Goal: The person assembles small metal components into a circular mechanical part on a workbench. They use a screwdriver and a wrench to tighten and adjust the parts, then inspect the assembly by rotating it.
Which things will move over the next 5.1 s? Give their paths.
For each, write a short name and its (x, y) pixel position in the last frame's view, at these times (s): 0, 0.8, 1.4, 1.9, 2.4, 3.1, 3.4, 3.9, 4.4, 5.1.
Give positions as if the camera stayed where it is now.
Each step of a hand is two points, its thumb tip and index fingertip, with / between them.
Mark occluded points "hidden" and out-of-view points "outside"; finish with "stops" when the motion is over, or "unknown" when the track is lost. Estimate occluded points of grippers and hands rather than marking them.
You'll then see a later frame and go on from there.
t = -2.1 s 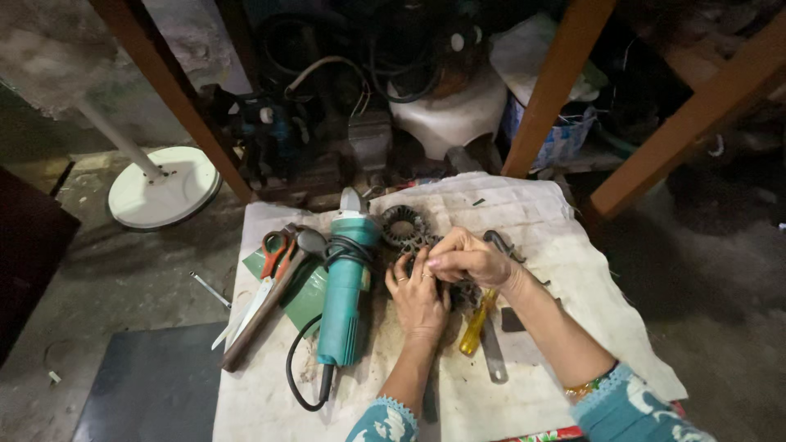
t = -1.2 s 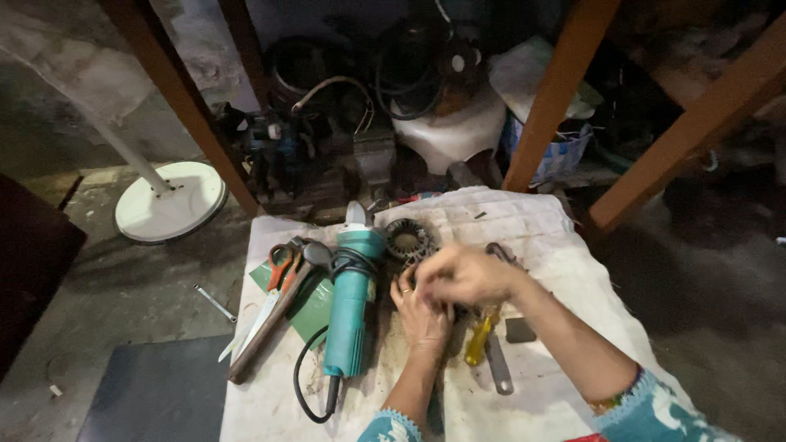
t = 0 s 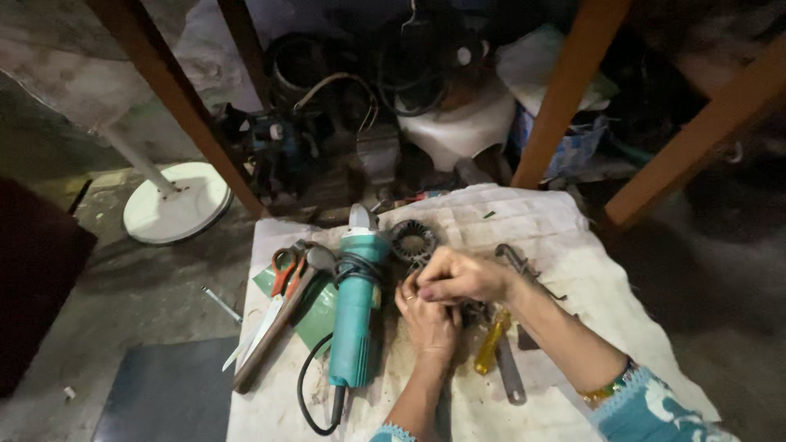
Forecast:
slotted metal stator with shaft: (464, 309) (465, 300) (464, 305) (464, 309) hidden hidden hidden hidden hidden (485, 302)
left hand: (453, 298)/(445, 280) (451, 307)/(435, 267) (445, 292)/(435, 267) (451, 300)/(438, 264) (452, 295)/(443, 266) (448, 295)/(441, 268) (452, 292)/(444, 267) (449, 295)/(438, 275) stops
right hand: (420, 296)/(451, 299) (441, 292)/(449, 303) (446, 249)/(437, 280) (437, 260)/(447, 286) (472, 253)/(449, 285) (452, 258)/(453, 296) (466, 259)/(443, 289) (424, 286)/(442, 308) (453, 247)/(442, 284) (435, 256)/(434, 283)

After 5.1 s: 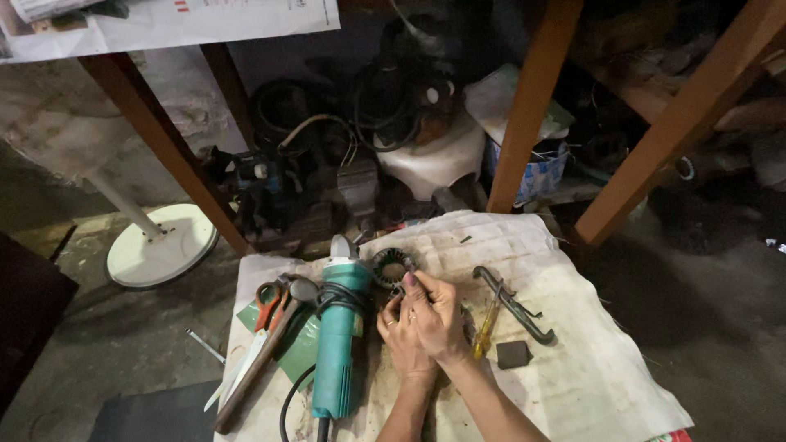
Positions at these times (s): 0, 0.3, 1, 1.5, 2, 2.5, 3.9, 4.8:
slotted metal stator with shaft: (464, 323) (464, 324) (463, 325) (438, 320) (426, 309) (428, 309) stops
small dark strip of sandpaper: hidden hidden hidden hidden (428, 309) (429, 313) (443, 294) (436, 311)
right hand: (408, 280)/(409, 306) (402, 300)/(407, 324) (429, 271)/(419, 308) (423, 321)/(415, 317) (416, 312)/(420, 300) (441, 316)/(427, 300) (428, 322)/(436, 282) (437, 320)/(421, 302)

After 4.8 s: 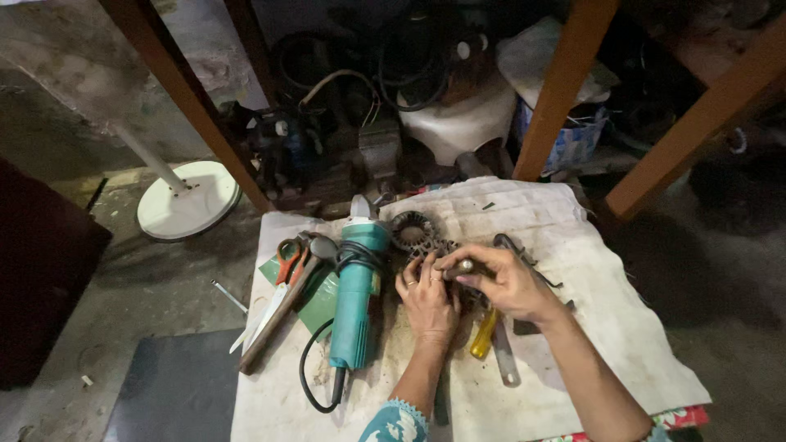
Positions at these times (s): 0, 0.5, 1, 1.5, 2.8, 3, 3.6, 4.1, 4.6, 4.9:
slotted metal stator with shaft: (452, 273) (451, 274) (448, 264) (440, 254) (463, 285) stops
yellow-handled screwdriver: (485, 331) (485, 331) (485, 331) (485, 331) (485, 331) (485, 331) (491, 320) (400, 266) (427, 244) (428, 240)
dark metal wrench bar with bent ends: (516, 254) (516, 254) (516, 254) (516, 254) (516, 254) (516, 254) (516, 254) (537, 271) stops
small dark strip of sandpaper: (456, 271) hidden hidden hidden (574, 293) (574, 293) hidden hidden hidden hidden
left hand: (453, 288)/(441, 260) (451, 283)/(441, 257) (451, 287)/(445, 259) (448, 279)/(443, 259) (461, 286)/(443, 260) (468, 334)/(434, 306) (476, 337)/(470, 317) (382, 248)/(373, 216) (414, 218)/(412, 198) (415, 216)/(413, 197)
right hand: (456, 280)/(440, 262) (450, 276)/(441, 264) (447, 274)/(441, 263) (449, 246)/(449, 280) (528, 313)/(521, 286) (530, 305)/(531, 288) (538, 304)/(539, 285) (534, 303)/(545, 284) stops

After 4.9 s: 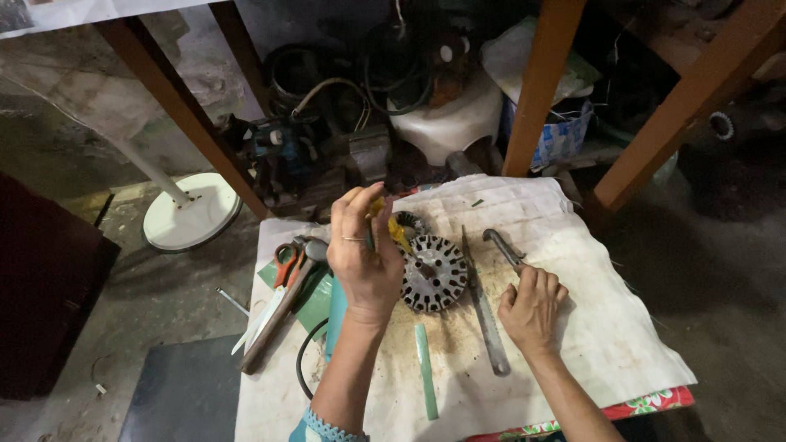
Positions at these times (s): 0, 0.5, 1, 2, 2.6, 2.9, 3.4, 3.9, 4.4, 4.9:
yellow-handled screwdriver: (392, 226) (401, 224) (405, 236) (441, 239) (444, 241) (445, 239) (447, 241) (446, 246) (440, 249) (439, 250)
dark metal wrench bar with bent ends: (511, 257) (512, 259) (493, 223) (451, 232) (457, 229) (456, 227) (460, 229) (466, 235) (514, 253) (501, 268)
left hand: (381, 205)/(377, 187) (410, 228)/(391, 203) (423, 239)/(424, 235) (451, 245)/(450, 230) (451, 247)/(454, 227) (454, 247)/(454, 229) (452, 247)/(454, 231) (454, 257)/(444, 232) (446, 297)/(380, 264) (451, 285)/(400, 243)
right hand: (510, 288)/(520, 270) (510, 284)/(533, 266) (516, 244)/(525, 238) (471, 249)/(470, 224) (478, 249)/(481, 225) (480, 250)/(481, 225) (478, 249)/(482, 227) (489, 248)/(496, 233) (525, 259)/(532, 250) (421, 224)/(424, 266)

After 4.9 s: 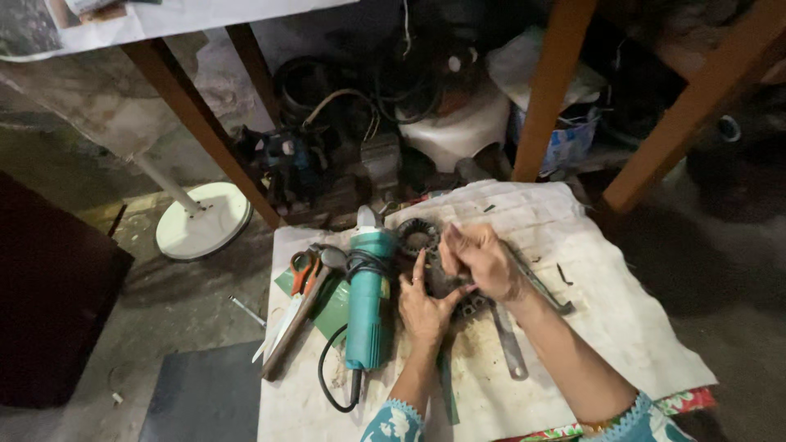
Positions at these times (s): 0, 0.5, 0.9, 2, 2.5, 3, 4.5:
slotted metal stator with shaft: (452, 282) (451, 276) (445, 275) (454, 276) (437, 273) (455, 275) (455, 277)
yellow-handled screwdriver: (459, 255) (459, 256) (459, 258) hidden (457, 261) hidden (521, 293)
flat metal file: (505, 329) (505, 329) (505, 329) (505, 329) (505, 329) (505, 329) (514, 300)
left hand: (472, 289)/(420, 249) (471, 289)/(420, 246) (464, 289)/(420, 247) (471, 288)/(421, 249) (450, 275)/(420, 246) (472, 287)/(419, 248) (462, 284)/(419, 251)
right hand: (447, 229)/(450, 271) (447, 234)/(450, 244) (458, 226)/(451, 265) (469, 234)/(483, 269) (442, 247)/(438, 257) (577, 182)/(538, 221) (530, 339)/(536, 333)

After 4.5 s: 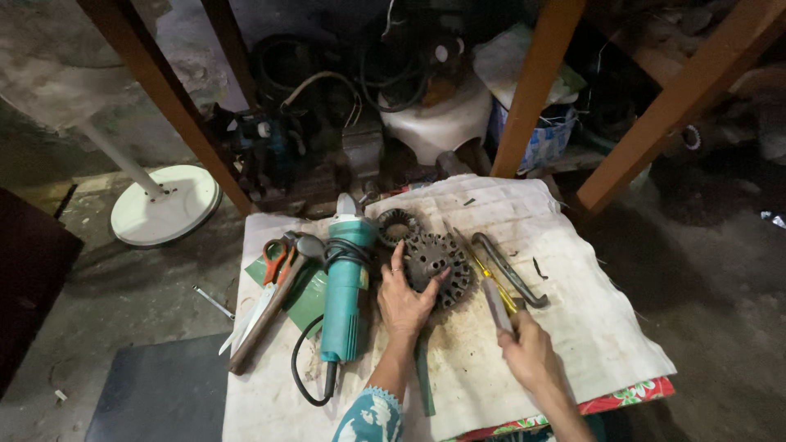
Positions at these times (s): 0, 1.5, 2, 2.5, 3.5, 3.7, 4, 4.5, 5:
slotted metal stator with shaft: (436, 270) (449, 248) (443, 238) (440, 239) stops
flat metal file: (491, 295) (494, 257) (458, 231) (456, 227) (463, 244) (449, 229) (458, 237) (443, 223) (440, 219)
left hand: (442, 278)/(400, 243) (455, 262)/(422, 233) (454, 253)/(427, 234) (454, 255)/(427, 237) (451, 259)/(426, 238) (452, 258)/(429, 236) (453, 259)/(428, 241) (447, 259)/(427, 239) (443, 259)/(428, 235)
right hand: (505, 333)/(510, 327) (495, 280)/(497, 270) (473, 251)/(472, 229) (471, 248)/(469, 235) (478, 264)/(476, 248) (462, 242)/(459, 229) (471, 256)/(469, 243) (458, 241)/(456, 230) (455, 236)/(453, 225)

